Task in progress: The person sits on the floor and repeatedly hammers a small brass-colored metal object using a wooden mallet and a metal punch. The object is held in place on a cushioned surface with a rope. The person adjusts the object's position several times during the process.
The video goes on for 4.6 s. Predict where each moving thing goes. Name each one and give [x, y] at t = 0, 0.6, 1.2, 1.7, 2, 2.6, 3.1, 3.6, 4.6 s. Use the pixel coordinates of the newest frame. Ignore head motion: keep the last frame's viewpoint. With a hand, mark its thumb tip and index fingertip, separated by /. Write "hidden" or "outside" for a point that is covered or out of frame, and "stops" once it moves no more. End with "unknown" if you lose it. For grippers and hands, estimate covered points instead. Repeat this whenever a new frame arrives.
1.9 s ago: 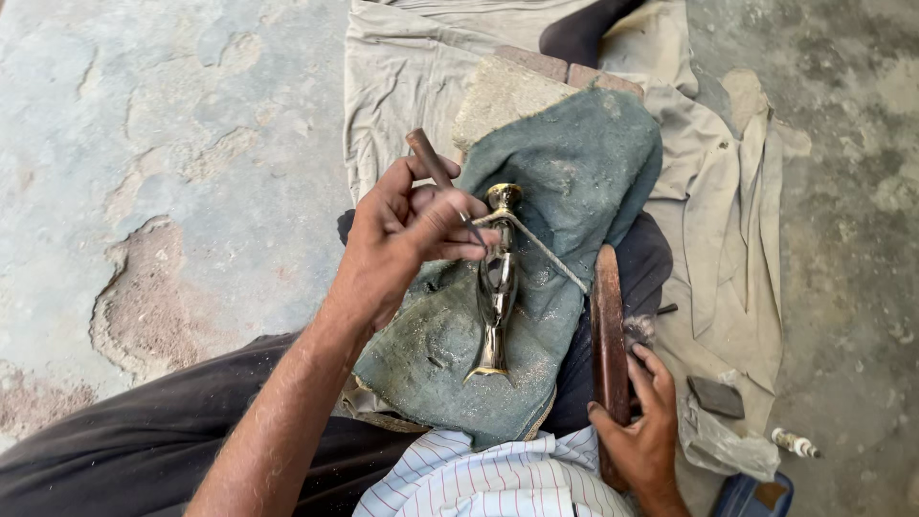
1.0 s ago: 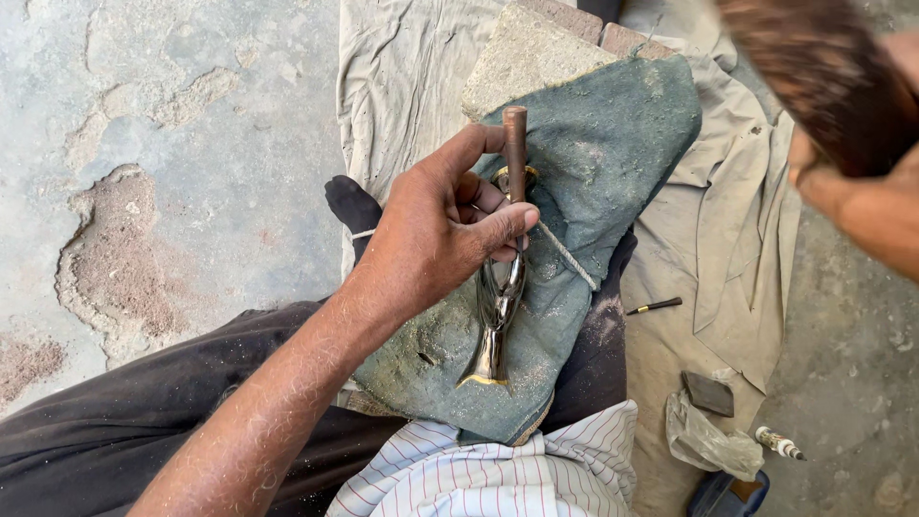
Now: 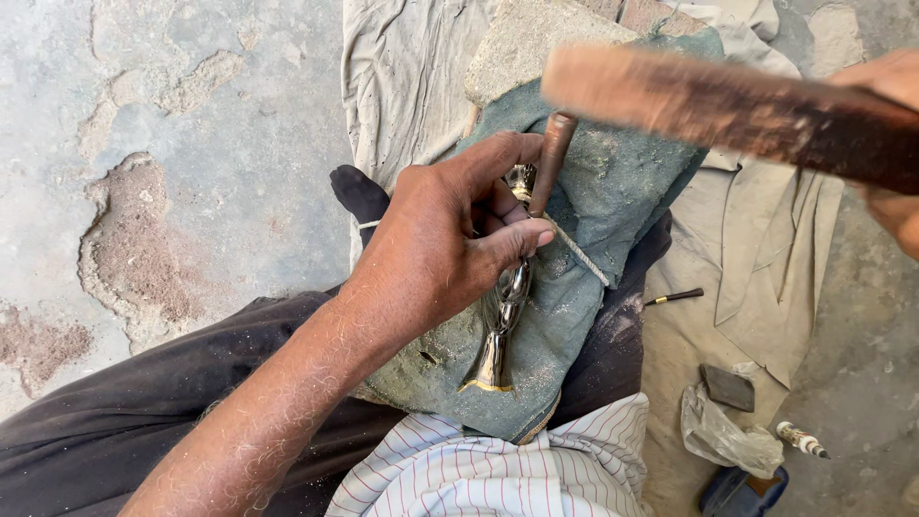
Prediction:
wooden mallet stick: [761, 115] [880, 90] [847, 72] [882, 251] [902, 283] [796, 69] [806, 125] [800, 175] outside
metal punch: [549, 167] [547, 164] [546, 168] [509, 139] [540, 174] [556, 175] [569, 190] [569, 214] [563, 234]
left hand: [547, 238]/[549, 148] [550, 229]/[542, 157] [551, 234]/[538, 154] [539, 207]/[528, 153] [550, 227]/[537, 151] [559, 232]/[551, 151] [564, 241]/[565, 156] [568, 250]/[571, 184] [565, 262]/[567, 214]
right hand: [824, 154]/[830, 124] [811, 169]/[824, 137] [818, 162]/[838, 126] [836, 205]/[869, 173] [834, 205]/[870, 164] [834, 160]/[868, 112] [880, 200]/[886, 157] [878, 205]/[895, 178] [880, 271]/[882, 245]

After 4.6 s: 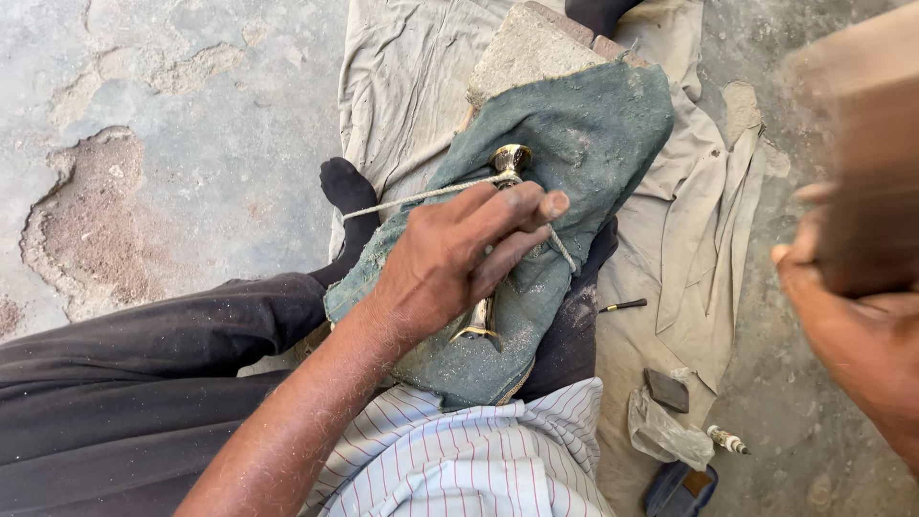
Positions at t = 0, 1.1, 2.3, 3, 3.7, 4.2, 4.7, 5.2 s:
wooden mallet stick: [873, 172] [708, 244] [733, 200] [770, 119] [831, 162] [831, 246] [816, 297] [823, 276]
metal punch: [546, 211] [539, 219] [547, 211] [503, 191] [533, 199] [553, 207] [509, 204] [524, 202]
left hand: [545, 238]/[551, 191] [533, 246]/[547, 208] [536, 244]/[552, 199] [519, 232]/[497, 175] [532, 240]/[521, 186] [538, 246]/[545, 190] [522, 249]/[513, 177] [524, 244]/[520, 175]
right hand: [781, 269]/[781, 248] [771, 281]/[789, 242] [807, 275]/[810, 247] [780, 198]/[796, 156] [773, 203]/[788, 157] [780, 239]/[801, 189] [784, 257]/[811, 200] [773, 227]/[797, 176]

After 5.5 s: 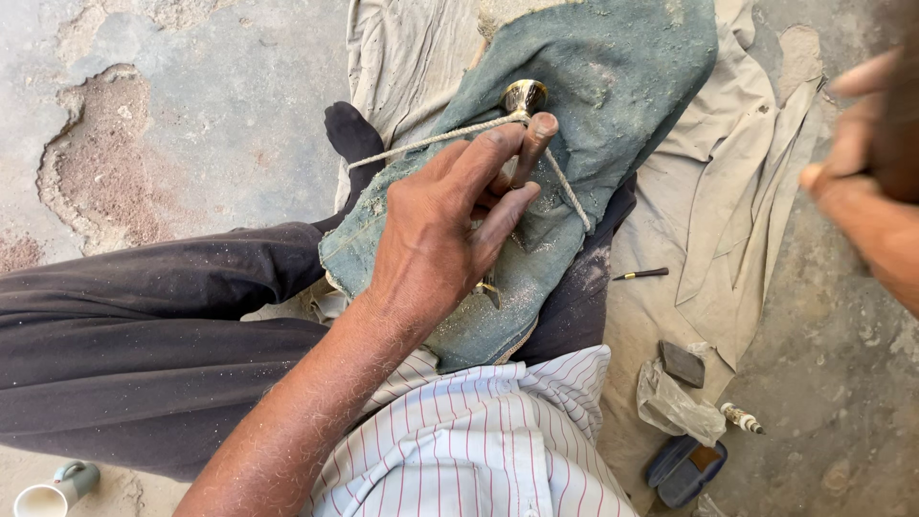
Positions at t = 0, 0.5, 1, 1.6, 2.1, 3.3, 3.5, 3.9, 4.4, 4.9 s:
wooden mallet stick: [902, 129] outside outside outside [766, 213] [880, 264] [691, 227] [740, 242] [677, 270] [653, 280]
metal punch: [533, 148] [535, 150] [561, 165] [545, 168] [566, 181] [534, 217] [524, 200] [499, 225] hidden hidden
left hand: [531, 196]/[524, 124] [537, 197]/[535, 113] [545, 204]/[555, 138] [545, 198]/[541, 147] [550, 212]/[565, 164] [524, 224]/[543, 190] [519, 225]/[528, 190] [506, 221]/[501, 200] [491, 234]/[504, 201] [491, 248]/[499, 211]
right hand: [816, 182]/[844, 142] [843, 201]/[870, 189] [832, 220]/[843, 167] [841, 227]/[872, 161] [833, 281]/[854, 226] [826, 257]/[841, 229] [791, 283]/[800, 240] [775, 240]/[793, 212] [761, 268]/[781, 229] [782, 257]/[775, 237]

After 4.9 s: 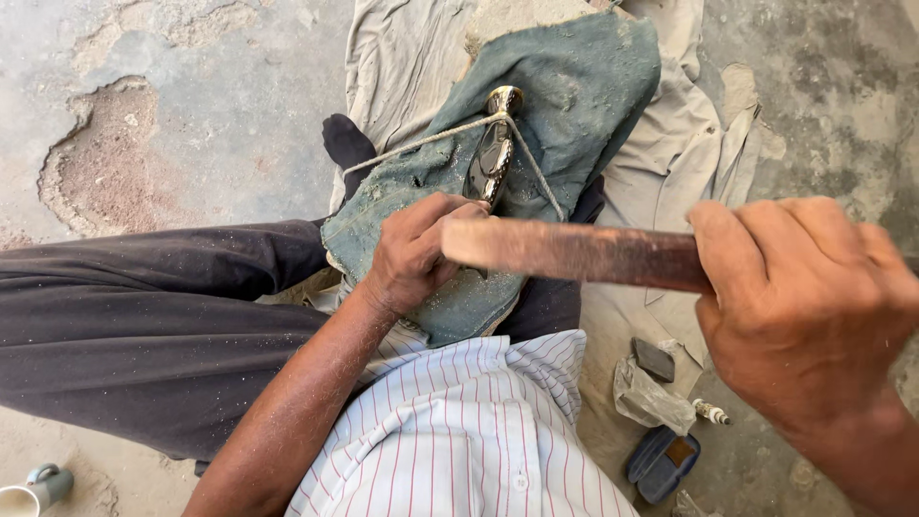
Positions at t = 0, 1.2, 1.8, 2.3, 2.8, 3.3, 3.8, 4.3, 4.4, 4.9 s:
wooden mallet stick: [617, 254] [674, 253] [575, 278] [583, 254] stops
metal punch: hidden hidden [504, 183] [399, 154] [440, 156] [453, 196] [430, 205] [411, 170] [417, 161] [457, 87]
shiny brass vase: [487, 175] [487, 175] [487, 175] [453, 185] [510, 182] [510, 184] [493, 183] [495, 185] [487, 184] [497, 190]
white rope: [492, 119] [492, 119] [492, 119] [453, 140] [502, 137] [508, 116] stops
left hand: [477, 242]/[484, 205] [480, 247]/[481, 215] [518, 199]/[514, 154] [400, 155]/[401, 145] [471, 160]/[467, 154] [490, 251]/[486, 187] [476, 249]/[473, 173] [430, 207]/[428, 181] [418, 189]/[435, 158] [476, 107]/[485, 94]
right hand: [721, 233]/[713, 212] [707, 220]/[703, 212] [562, 310]/[597, 277] [438, 282]/[448, 264] [473, 301]/[481, 303] [452, 300]/[450, 263] [459, 300]/[459, 301] [445, 300]/[455, 310] [432, 290]/[433, 293] [511, 320]/[505, 303]

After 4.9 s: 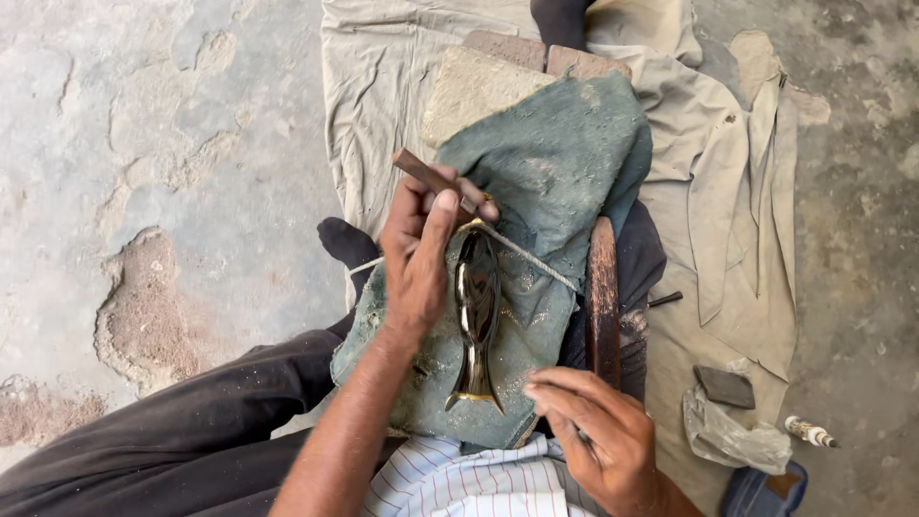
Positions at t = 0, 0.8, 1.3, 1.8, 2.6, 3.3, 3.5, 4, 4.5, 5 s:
wooden mallet stick: [603, 313] [603, 313] [603, 313] [744, 327] [717, 153] [837, 99] [735, 160] [791, 98] [688, 181] [683, 158]
metal punch: [431, 180] [544, 195] [516, 177] [489, 158] [526, 171] [509, 174] [520, 180] [516, 174] [518, 191] [515, 188]
green cloth: [528, 244] [495, 176] [528, 269] stops
left hand: [455, 196]/[463, 175] [542, 217]/[553, 207] [482, 197]/[478, 173] [499, 193]/[499, 164] [525, 208]/[523, 145] [518, 215]/[513, 158] [523, 214]/[520, 157] [521, 212]/[520, 157] [520, 219]/[528, 167] [521, 219]/[516, 165]
right hand: [547, 398]/[536, 382] [514, 135]/[531, 81] [648, 192]/[670, 147] [695, 392]/[765, 318] [831, 182]/[803, 200] [861, 198]/[863, 179] [803, 219]/[800, 188] [773, 218]/[756, 184] [780, 222]/[770, 182] [771, 201]/[765, 181]

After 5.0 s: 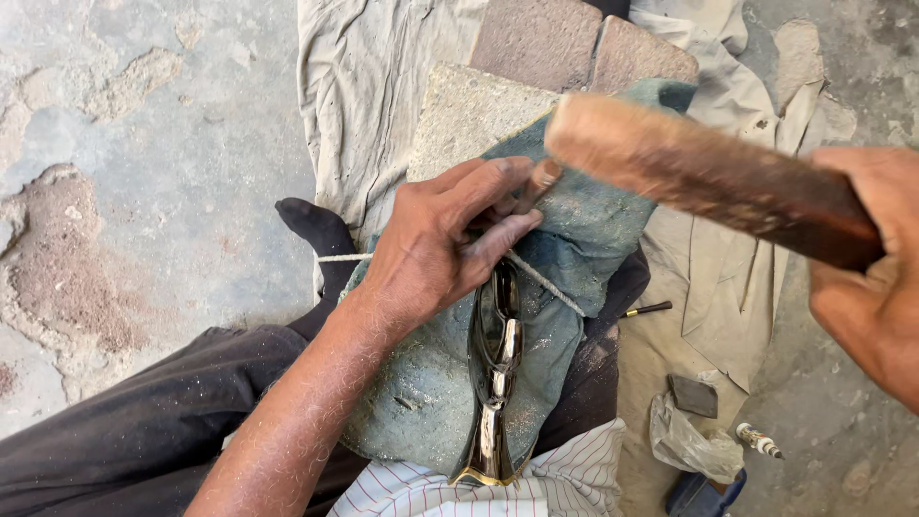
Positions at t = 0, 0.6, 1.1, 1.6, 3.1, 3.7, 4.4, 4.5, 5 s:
wooden mallet stick: [732, 184] [882, 248] [756, 139] [877, 220] [872, 85] [743, 76] [774, 140] [870, 86] outside
metal punch: [533, 188] [538, 183] [541, 186] [515, 181] [548, 185] [527, 184] [552, 195] [540, 187] [542, 194]
left hand: [533, 224]/[539, 162] [537, 226]/[538, 168] [542, 219]/[538, 173] [534, 238]/[531, 175] [545, 250]/[541, 200] [531, 251]/[517, 198] [545, 261]/[540, 197] [545, 257]/[538, 196] [549, 257]/[522, 207]
right hand: [797, 232]/[796, 210] [842, 217]/[867, 189] [807, 235]/[819, 202] [800, 217]/[828, 160] [799, 177]/[815, 138] [814, 163]/[799, 132] [828, 158]/[853, 99] [832, 159]/[857, 98] [855, 144]/[881, 78]

